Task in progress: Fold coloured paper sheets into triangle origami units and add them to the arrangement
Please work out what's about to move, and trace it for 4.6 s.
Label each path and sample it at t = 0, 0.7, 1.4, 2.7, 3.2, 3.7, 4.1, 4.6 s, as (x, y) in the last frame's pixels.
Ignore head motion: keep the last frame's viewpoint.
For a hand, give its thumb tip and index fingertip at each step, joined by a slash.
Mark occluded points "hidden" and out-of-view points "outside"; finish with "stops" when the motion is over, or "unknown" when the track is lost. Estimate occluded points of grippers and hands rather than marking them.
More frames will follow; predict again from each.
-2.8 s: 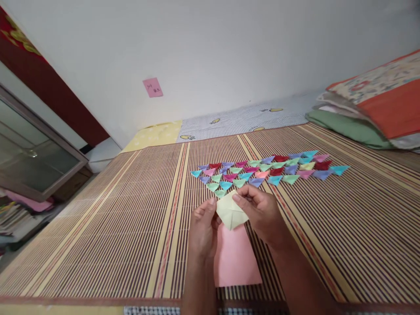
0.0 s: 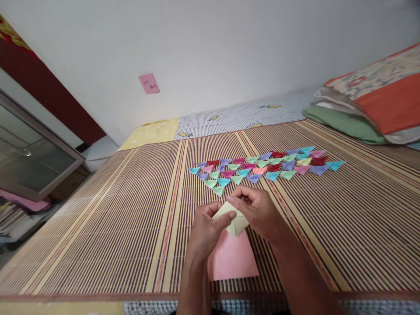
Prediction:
pale yellow origami paper: (232, 219) (229, 218) (222, 218) (233, 213) (230, 203) (224, 185) (228, 194) (219, 201)
left hand: (239, 211)/(234, 219) (240, 217)/(236, 216) (222, 206)/(217, 210) (220, 199)/(222, 210) (222, 202)/(217, 210) (223, 198)/(218, 201) (214, 198)/(206, 194) (217, 201)/(210, 205)
right hand: (228, 196)/(233, 207) (224, 199)/(228, 208) (223, 213)/(234, 218) (231, 213)/(235, 210) (247, 183)/(241, 185) (223, 195)/(223, 194) (229, 199)/(230, 203) (225, 205)/(228, 207)

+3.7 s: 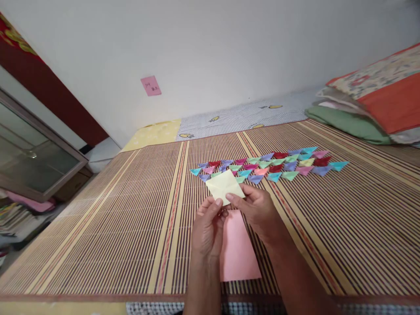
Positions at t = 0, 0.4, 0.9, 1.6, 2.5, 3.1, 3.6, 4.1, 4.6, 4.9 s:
pale yellow origami paper: (225, 186) (230, 195) (221, 202) (218, 200) (213, 199) (213, 198) (212, 194) (216, 194) (215, 196) (212, 197)
left hand: (224, 199)/(220, 202) (216, 199)/(208, 195) (219, 202)/(212, 206) (219, 205)/(210, 203) (215, 202)/(213, 201) (215, 201)/(216, 203) (214, 200)/(217, 204) (210, 198)/(210, 201) (212, 199)/(211, 200) (215, 200)/(215, 199)
right hand: (225, 196)/(224, 195) (231, 200)/(232, 204) (226, 206)/(230, 208) (226, 198)/(225, 200) (221, 201)/(223, 204) (219, 198)/(220, 202) (220, 198)/(223, 204) (225, 197)/(228, 204) (222, 200)/(225, 208) (219, 199)/(221, 206)

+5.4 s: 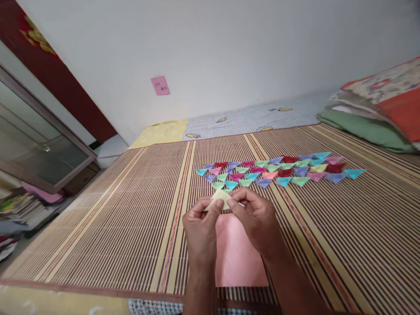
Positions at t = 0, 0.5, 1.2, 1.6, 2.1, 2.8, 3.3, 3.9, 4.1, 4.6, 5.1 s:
pale yellow origami paper: (221, 199) (221, 200) (221, 201) (220, 201) (225, 202) (231, 205) (223, 204) (225, 203) (228, 204) (228, 208) (230, 210)
left hand: (222, 200)/(222, 202) (223, 200)/(217, 208) (221, 198)/(217, 207) (222, 199)/(216, 208) (226, 201)/(214, 201) (222, 202)/(221, 197) (227, 205)/(225, 213) (226, 203)/(226, 205) (231, 204)/(230, 207) (226, 202)/(225, 207) (225, 202)/(224, 209)
right hand: (230, 199)/(231, 208) (230, 201)/(233, 210) (228, 201)/(232, 209) (226, 200)/(230, 197) (229, 196)/(228, 202) (234, 196)/(234, 204) (224, 208)/(226, 205) (229, 198)/(232, 207) (238, 191)/(241, 211) (232, 205)/(236, 212) (236, 194)/(241, 213)

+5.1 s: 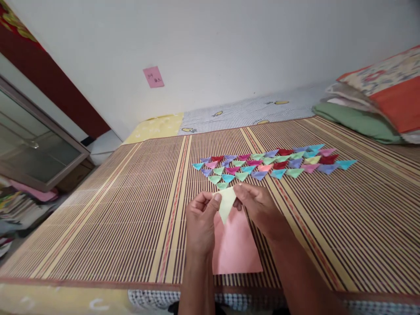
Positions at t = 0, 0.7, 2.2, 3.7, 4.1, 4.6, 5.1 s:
left hand: (221, 194)/(220, 202) (223, 197)/(223, 206) (221, 191)/(223, 194) (222, 193)/(218, 186) (220, 193)/(214, 188) (222, 192)/(219, 193) (226, 193)/(224, 192)
right hand: (232, 187)/(236, 205) (236, 185)/(244, 203) (228, 195)/(221, 198) (228, 196)/(212, 192) (233, 189)/(226, 185) (230, 190)/(221, 192) (229, 191)/(227, 194)

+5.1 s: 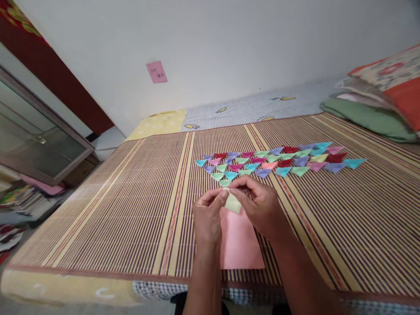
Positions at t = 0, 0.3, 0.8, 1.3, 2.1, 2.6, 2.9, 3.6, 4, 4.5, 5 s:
pale yellow origami paper: (232, 201) (231, 202) (228, 203) (231, 200) (225, 197) (221, 194) (227, 194) (226, 196) (224, 197) (227, 201) (228, 196)
left hand: (228, 190)/(227, 188) (227, 189)/(227, 190) (225, 190)/(224, 194) (226, 190)/(222, 196) (221, 189)/(218, 196) (215, 189)/(213, 190) (222, 189)/(219, 195) (218, 188)/(216, 197) (218, 188)/(218, 197) (220, 187)/(220, 194) (226, 191)/(220, 189)
right hand: (232, 188)/(230, 191) (232, 188)/(229, 193) (227, 189)/(228, 192) (228, 185)/(232, 194) (223, 191)/(240, 203) (226, 193)/(239, 208) (232, 189)/(242, 202) (223, 200)/(229, 206) (223, 197)/(227, 206) (223, 197)/(227, 202) (229, 190)/(231, 188)

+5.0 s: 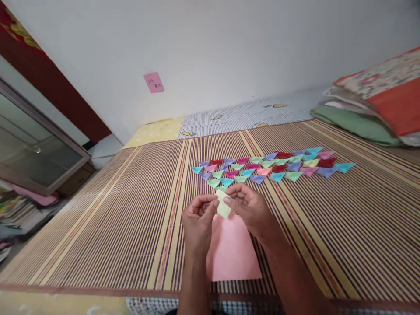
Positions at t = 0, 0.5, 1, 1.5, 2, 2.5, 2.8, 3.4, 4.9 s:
pale yellow origami paper: (223, 204) (222, 203) (220, 204) (220, 204) (221, 205) (222, 203) (222, 206) (220, 208) (225, 213)
left hand: (221, 199)/(216, 197) (218, 198)/(216, 193) (212, 195)/(210, 194) (212, 197)/(210, 197) (217, 212)/(215, 195) (216, 209)/(220, 203) (216, 208)/(219, 203) (215, 201)/(213, 199) (222, 200)/(216, 200)
right hand: (224, 197)/(226, 195) (226, 196)/(224, 196) (229, 202)/(221, 199) (229, 209)/(220, 196) (231, 208)/(223, 197) (231, 206)/(224, 200) (230, 202)/(223, 203) (225, 200)/(225, 206) (223, 199)/(222, 204)

